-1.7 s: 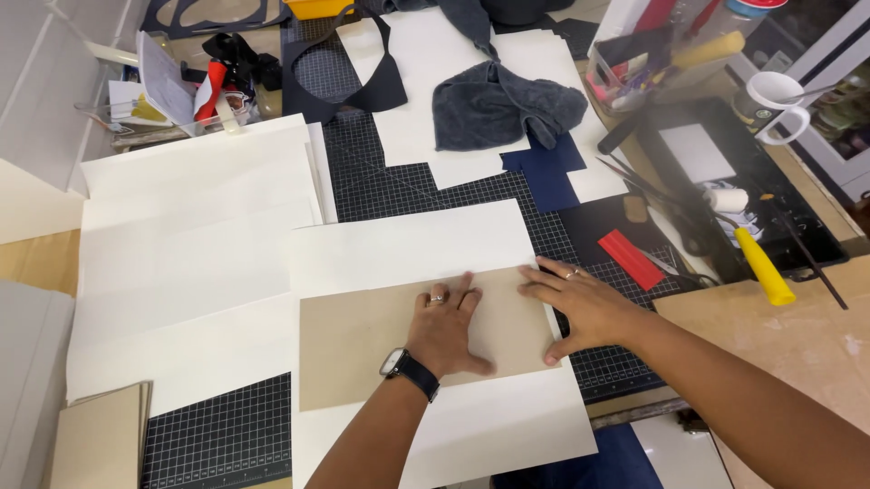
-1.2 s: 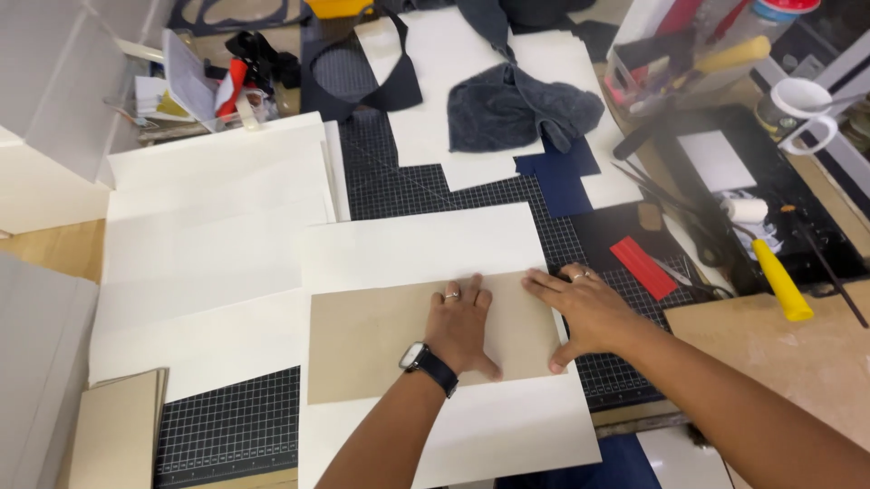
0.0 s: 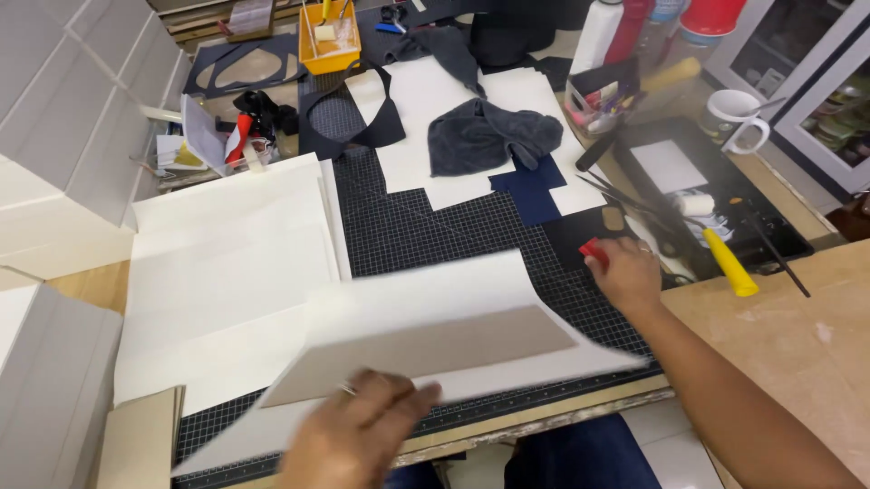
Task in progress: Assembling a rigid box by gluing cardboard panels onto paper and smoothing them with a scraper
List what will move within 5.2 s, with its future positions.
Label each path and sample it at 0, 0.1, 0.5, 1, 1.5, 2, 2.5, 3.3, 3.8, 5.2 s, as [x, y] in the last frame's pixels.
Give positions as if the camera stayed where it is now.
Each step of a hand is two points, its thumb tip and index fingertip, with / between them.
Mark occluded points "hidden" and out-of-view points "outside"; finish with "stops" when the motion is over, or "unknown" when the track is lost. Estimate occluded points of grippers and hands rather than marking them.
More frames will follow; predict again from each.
white paper sheet with long cardboard strip: [424, 350] [417, 340] [436, 329] [441, 346] stops
red plastic scraper: [598, 254] [602, 253] [603, 257] [512, 333] [470, 285] [471, 291] [500, 374] [499, 379] [541, 357] [558, 329]
left hand: [432, 430]/[434, 382] [389, 376]/[417, 323] [391, 220]/[394, 203] [469, 330]/[452, 293] [464, 331]/[447, 295] [462, 331]/[447, 299] [465, 331]/[448, 297] [469, 331]/[453, 301] [489, 323]/[469, 294] [519, 322]/[498, 282]
right hand: [590, 258]/[599, 246] [599, 264]/[614, 246] [601, 274]/[613, 250] [530, 337]/[505, 334] [495, 293]/[470, 281] [491, 298]/[473, 288] [533, 373]/[505, 368] [518, 381]/[503, 378] [557, 360]/[546, 355] [559, 343]/[574, 349]

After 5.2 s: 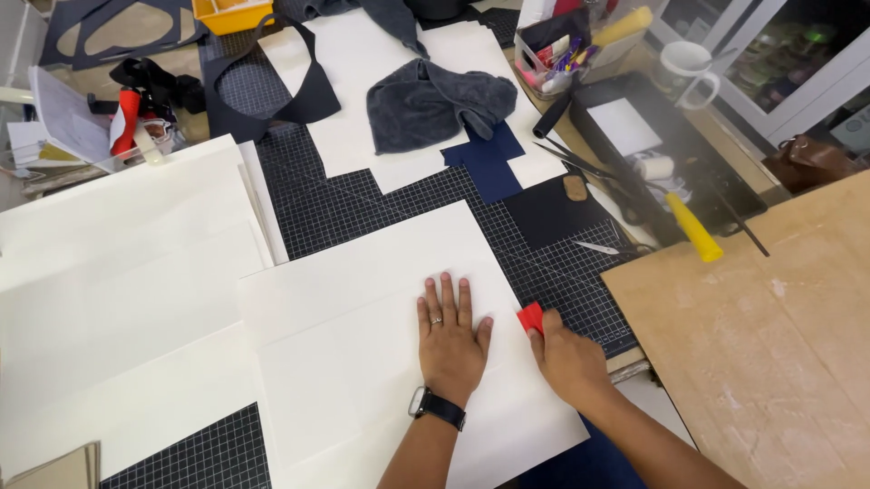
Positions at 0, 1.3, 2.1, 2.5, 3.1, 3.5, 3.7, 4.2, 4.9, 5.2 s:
red plastic scraper: [531, 319] [456, 258] [443, 273] [440, 286] [440, 292] [463, 348] [465, 344] [476, 368] [478, 376] [469, 380]
left hand: [490, 318]/[463, 278] [465, 341]/[446, 302] [447, 337]/[431, 301] [429, 333]/[411, 302] [427, 335]/[410, 302] [428, 332]/[410, 299] [430, 333]/[412, 300] [431, 337]/[413, 305] [430, 339]/[411, 303] [424, 337]/[401, 303]
right hand: [533, 332]/[547, 336] [467, 259]/[460, 253] [447, 281]/[443, 268] [457, 288]/[445, 285] [461, 295]/[446, 290] [483, 344]/[468, 340] [481, 346]/[473, 342] [494, 366]/[483, 362] [503, 371]/[481, 367] [496, 372]/[473, 369]

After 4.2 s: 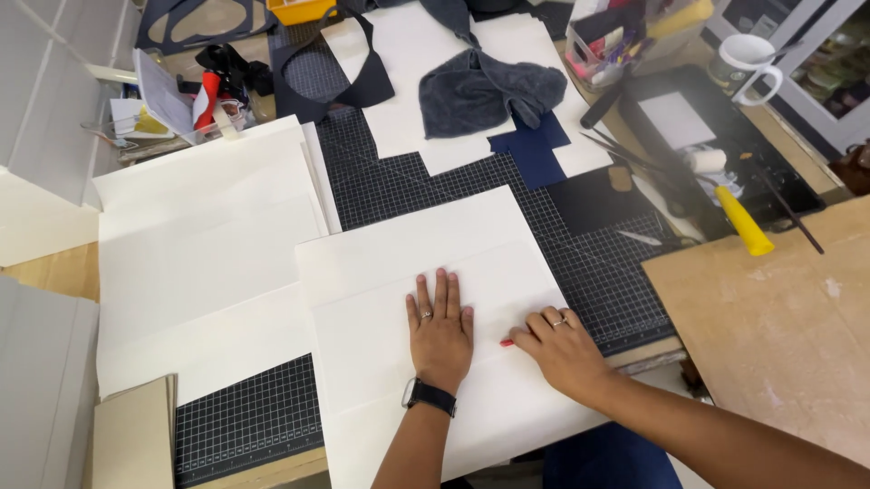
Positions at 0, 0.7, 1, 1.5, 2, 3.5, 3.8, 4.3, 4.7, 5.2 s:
red plastic scraper: [510, 342] [512, 349] [503, 353] [489, 335] [497, 353] [502, 248] [472, 288] [518, 290] [521, 305] [565, 299]
right hand: [527, 342]/[516, 337] [536, 347]/[514, 342] [530, 348]/[507, 343] [505, 337]/[496, 333] [517, 356]/[502, 351] [512, 269]/[518, 246] [477, 306]/[482, 279] [532, 314]/[538, 286] [535, 330]/[540, 304] [571, 322]/[580, 294]

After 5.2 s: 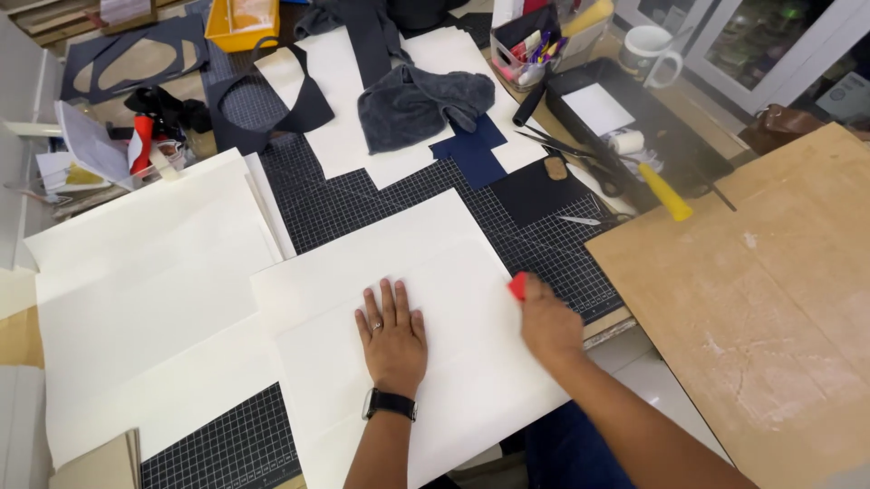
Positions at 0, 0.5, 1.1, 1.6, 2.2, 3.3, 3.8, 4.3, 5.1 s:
red plastic scraper: [519, 287] [524, 290] [484, 237] [503, 283] [447, 237] [433, 275] [468, 332] [486, 345] [460, 243]
left hand: [416, 313]/[399, 286] [479, 290]/[455, 263] [478, 290]/[454, 259] [475, 289]/[449, 259] [458, 310]/[439, 277] [426, 313]/[407, 282] [426, 314]/[410, 286] [428, 315]/[405, 284] [524, 393]/[496, 348]
right hand: [527, 308]/[532, 280] [527, 305]/[538, 285] [485, 252]/[497, 229] [541, 287]/[497, 285] [472, 234]/[446, 229] [453, 272]/[436, 268] [483, 329]/[473, 328] [509, 341]/[485, 336] [489, 241]/[462, 238]

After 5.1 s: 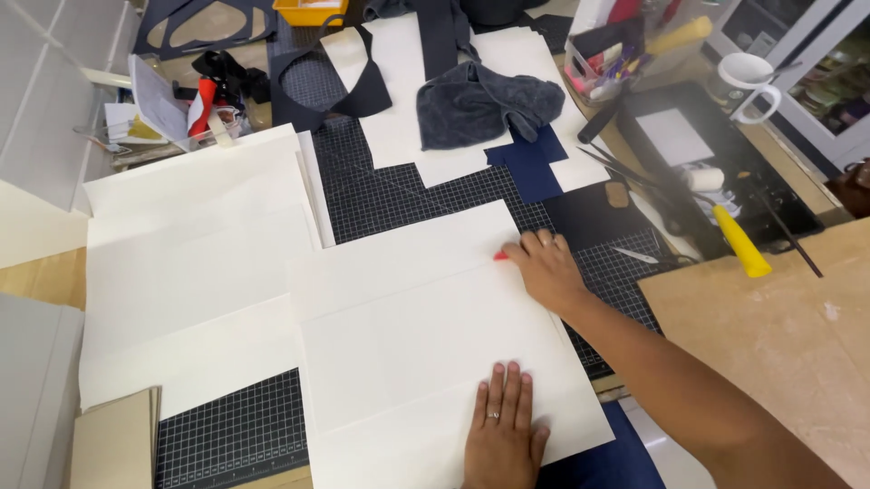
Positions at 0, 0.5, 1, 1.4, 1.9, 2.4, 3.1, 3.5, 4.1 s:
white paper sheet with long cardboard strip: [440, 345] [440, 345] [440, 345] [440, 345] [442, 329] [436, 318] [108, 219] [231, 297] [208, 256]
red plastic scraper: [504, 255] [509, 353] [462, 269] [509, 357] [593, 283] stops
left hand: [548, 427]/[528, 374] [546, 434]/[527, 380] [551, 448]/[535, 392] [528, 451]/[517, 408] [325, 367]/[279, 352] [318, 322]/[288, 345] [188, 291]/[196, 249] [333, 254]/[335, 247] [290, 319]/[233, 310]
right hand: [536, 259]/[507, 250] [538, 352]/[512, 348] [491, 271]/[467, 262] [524, 364]/[503, 362] [588, 294]/[601, 264] [584, 309]/[602, 287] [587, 308]/[602, 285] [583, 309]/[598, 285] [580, 303]/[594, 279]

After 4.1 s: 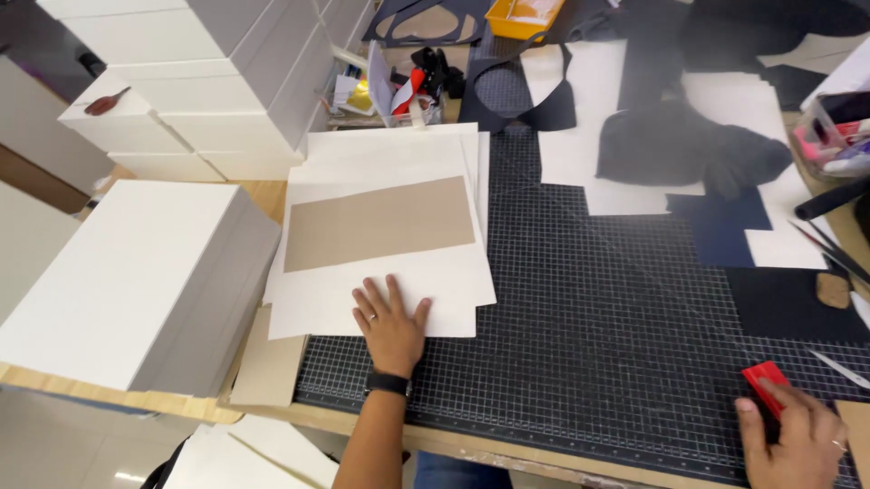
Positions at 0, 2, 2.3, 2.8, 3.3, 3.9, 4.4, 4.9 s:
red plastic scraper: [769, 388] hidden hidden [784, 396] [784, 396] [784, 396] [783, 394] [783, 357]
white paper sheet with square cardboard panel: [272, 459] outside outside [444, 477] [563, 370] [579, 342] [586, 347] [586, 347]
left hand: [429, 302]/[388, 276] outside outside [47, 476]/[7, 477] [359, 214]/[347, 215] [320, 362]/[279, 345] [303, 379]/[238, 353] [284, 390]/[220, 364]
right hand: [742, 402]/[771, 382] [625, 414]/[634, 387] outside/[446, 483] outside/[429, 394] [727, 427]/[714, 407] [730, 404]/[732, 399] [768, 415]/[784, 377] [781, 370]/[792, 349]

